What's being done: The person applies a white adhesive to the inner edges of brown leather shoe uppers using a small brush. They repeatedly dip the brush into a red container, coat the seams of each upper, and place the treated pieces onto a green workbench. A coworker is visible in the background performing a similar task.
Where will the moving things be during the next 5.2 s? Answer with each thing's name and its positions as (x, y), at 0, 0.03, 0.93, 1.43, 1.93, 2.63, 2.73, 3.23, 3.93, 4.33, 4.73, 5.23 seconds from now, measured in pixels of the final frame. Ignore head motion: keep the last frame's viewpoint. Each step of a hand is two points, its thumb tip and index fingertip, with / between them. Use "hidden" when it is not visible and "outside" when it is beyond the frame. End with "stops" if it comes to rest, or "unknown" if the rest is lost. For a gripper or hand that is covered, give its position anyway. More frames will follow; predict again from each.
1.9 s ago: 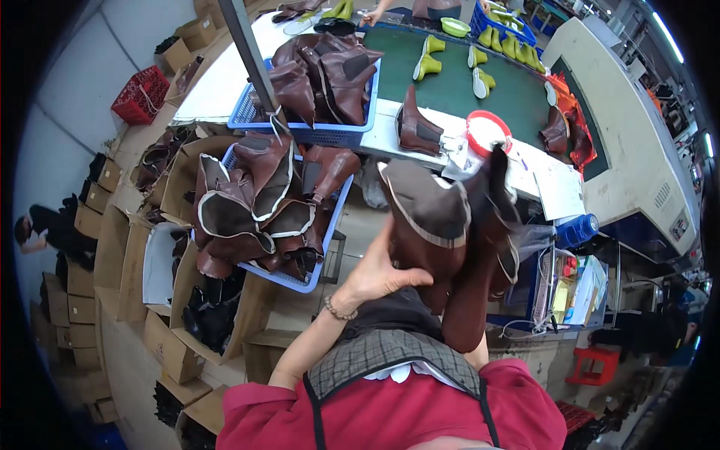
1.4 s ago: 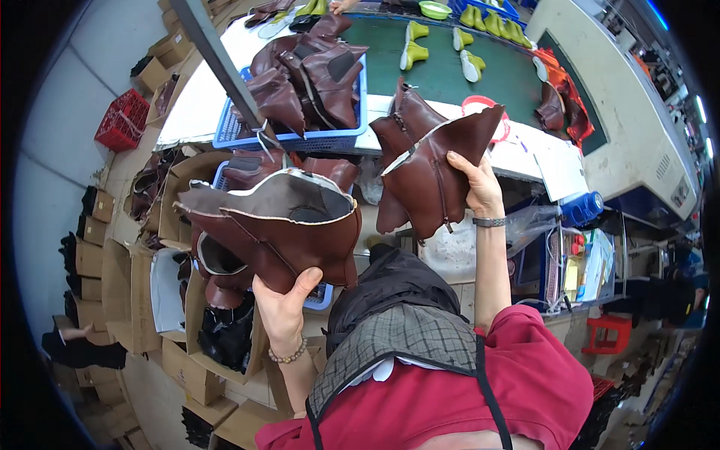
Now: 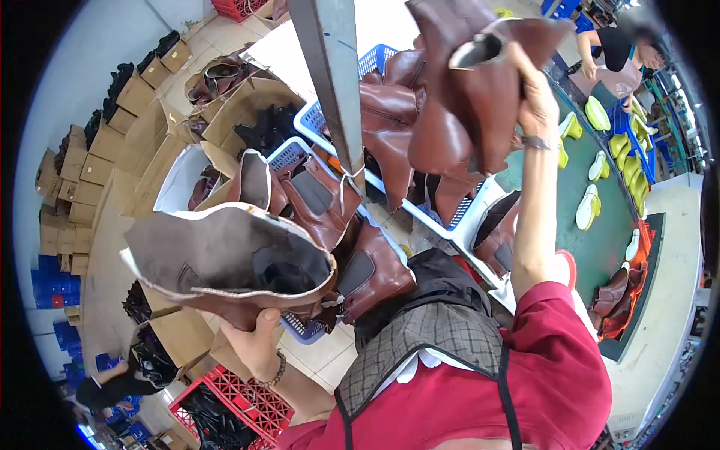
brown leather boot upper: (231, 268) (236, 267) (256, 264) (249, 238) (248, 247) (287, 244) stops
brown leather boot uppers: (472, 96) (468, 90) (484, 75) (454, 103) stops
left hand: (269, 309)/(231, 284) (272, 307)/(235, 284) (274, 291)/(250, 269) (267, 270)/(251, 250) (243, 274)/(229, 257) (267, 285)/(243, 259) (262, 288)/(238, 264) (249, 298)/(234, 279) (215, 323)/(206, 312) (239, 280)/(229, 264) (429, 239)/(423, 221) (556, 264)/(556, 257)
right hand: (523, 52)/(508, 45) (502, 52)/(491, 47) (511, 53)/(510, 47) (482, 83)/(496, 69) (550, 148)/(553, 133) (474, 274)/(476, 271) (473, 271)/(474, 267) (465, 268)/(482, 236) (484, 249)/(510, 229) (485, 259)/(506, 241) (485, 274)/(499, 250) (485, 276)/(497, 249)

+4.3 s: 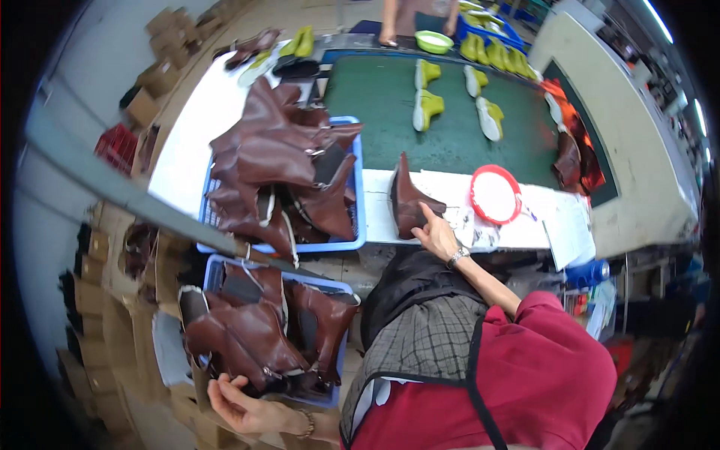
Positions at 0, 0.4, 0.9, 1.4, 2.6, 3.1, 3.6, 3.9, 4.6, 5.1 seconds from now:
brown leather boot uppers: (276, 146) (276, 146) (276, 146) (276, 146) (235, 132) (457, 240) (478, 264) (464, 262) (456, 208) (469, 222)
white and purple toothbrush: (529, 211) (529, 211) (529, 211) (526, 205) (529, 208) (529, 208) (529, 208) (529, 208) (520, 200) (522, 189)
left hand: (219, 382)/(208, 375) (308, 264)/(301, 254) (454, 189)/(451, 183) (475, 231)/(478, 222) (241, 154)/(192, 176) (435, 269)/(413, 243) (486, 280)/(482, 242) (478, 257)/(475, 249) (474, 197)/(465, 182) (488, 205)/(485, 194)
right hand: (416, 234)/(423, 205) (428, 244)/(423, 216) (428, 246)/(419, 218) (529, 216)/(531, 212) (530, 229)/(527, 241) (510, 219)/(485, 226) (498, 237)/(491, 231) (519, 222)/(519, 213) (526, 207)/(527, 201) (528, 193)/(529, 185)

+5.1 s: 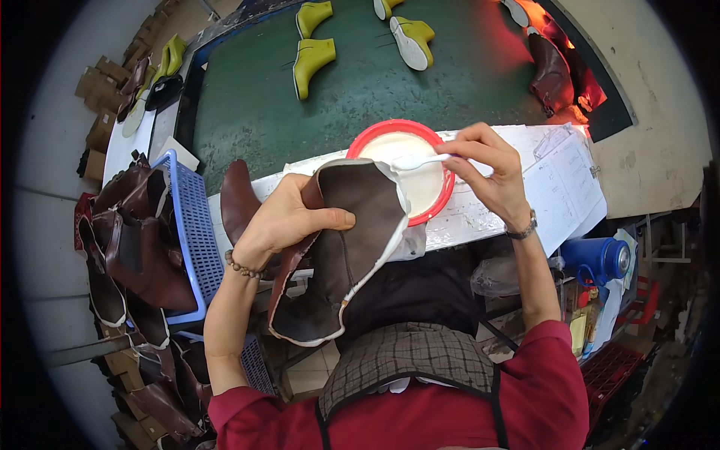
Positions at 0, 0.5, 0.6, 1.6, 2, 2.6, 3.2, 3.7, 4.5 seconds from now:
brown leather boot uppers: (338, 247) (311, 185) (309, 174) (332, 169) (366, 183) (311, 126) (306, 187) (331, 204) (368, 215)
white and purple toothbrush: (428, 161) (397, 155) (401, 129) (444, 177) (431, 123) (402, 203) (436, 145) (397, 133) (337, 122)
left hand: (348, 222)/(351, 194) (306, 151)/(304, 140) (302, 141)/(299, 132) (320, 223)/(292, 168) (345, 242)/(319, 185) (325, 177)/(267, 139) (270, 226)/(261, 201) (257, 214)/(258, 190) (323, 271)/(346, 248)
right hand: (447, 163)/(443, 148) (413, 163)/(409, 151) (406, 157)/(403, 142) (459, 177)/(461, 172) (451, 139)/(452, 131) (423, 206)/(422, 191) (455, 157)/(453, 147) (423, 134)/(419, 125) (371, 102)/(361, 95)

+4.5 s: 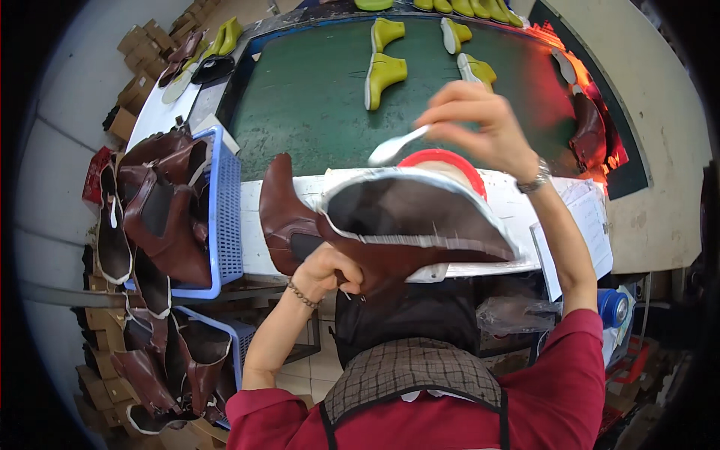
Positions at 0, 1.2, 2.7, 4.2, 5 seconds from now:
brown leather boot uppers: (411, 231) (538, 78) stops
brown leather boot upper: (155, 418) (155, 418) (155, 418) outside (345, 295)
white and purple toothbrush: (405, 139) (478, 210) hidden hidden (499, 200)
left hand: (353, 275)/(379, 258) (551, 104)/(540, 89) unknown
right hand: (440, 130)/(432, 122) (530, 176)/(527, 177) (535, 214)/(528, 212) (552, 180)/(545, 163) (501, 203)/(500, 188)

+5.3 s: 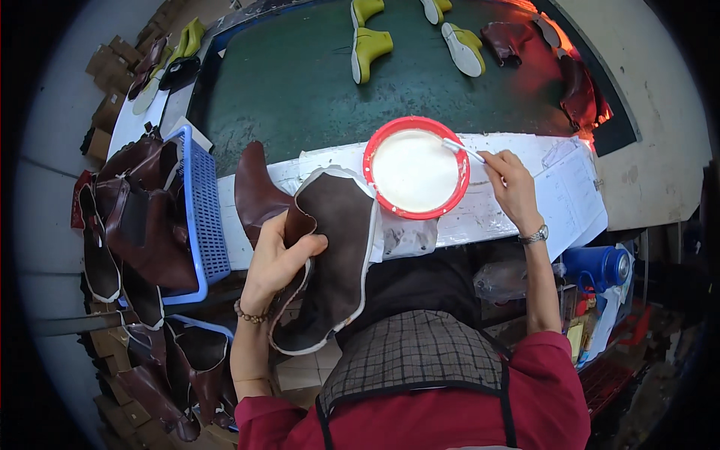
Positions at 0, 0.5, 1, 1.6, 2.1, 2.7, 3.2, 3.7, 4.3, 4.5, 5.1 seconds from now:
brown leather boot upper: (324, 256) (359, 247) (355, 164) (374, 135) (369, 146) (373, 135) (357, 103) (343, 96) (322, 167) (338, 195) (329, 191)
white and purple toothbrush: (468, 151) (425, 164) (432, 144) (459, 109) (459, 152) (444, 128) (445, 141) (438, 163) (466, 140) (423, 145) (442, 144)
left hand: (322, 241)/(326, 227) (370, 221)/(373, 219) (347, 135)/(343, 124) (386, 206)/(328, 135) (359, 226)/(330, 148) (366, 218)/(325, 137) (353, 181)/(305, 110) (349, 161)/(301, 98) (255, 222)/(301, 156) (244, 223)/(281, 154) (234, 236)/(260, 160)
right hand: (486, 169)/(481, 160) (452, 159)/(449, 149) (434, 158)/(431, 145) (434, 129)/(434, 136) (476, 162)/(475, 153) (468, 143)/(467, 131) (467, 149)/(468, 133) (464, 176)/(461, 165) (486, 150)/(485, 142) (460, 144)/(458, 127) (473, 148)/(472, 136)

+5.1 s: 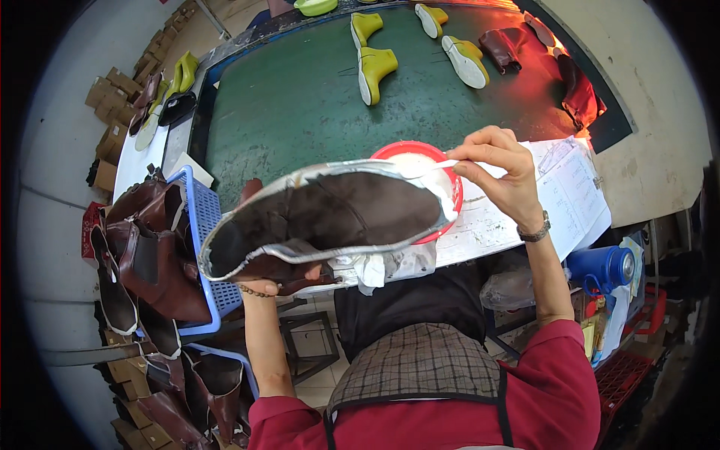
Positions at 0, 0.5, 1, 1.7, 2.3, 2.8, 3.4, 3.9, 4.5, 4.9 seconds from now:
brown leather boot upper: (326, 225) (352, 235) (408, 253) (444, 90) (519, 78) (433, 81) stops
white and purple toothbrush: (433, 166) (411, 167) (351, 197) (511, 152) (525, 161) (526, 158) (482, 190) (495, 202) stops
left hand: (241, 274)/(259, 200) (290, 293)/(313, 213) (344, 301)/(396, 260) (433, 129)/(428, 84) (496, 102)/(504, 70) (425, 119)/(428, 78) (353, 188)/(341, 159) (338, 247)/(344, 241) (344, 229)/(347, 236) (344, 230)/(347, 234)
right hand: (461, 172)/(458, 161) (435, 167)/(430, 154) (386, 180)/(376, 170) (507, 166)/(503, 164) (519, 172)/(511, 179) (519, 171)/(512, 179) (490, 194)/(488, 186) (544, 173)/(540, 175) (537, 180)/(539, 181) (533, 179)/(536, 178)

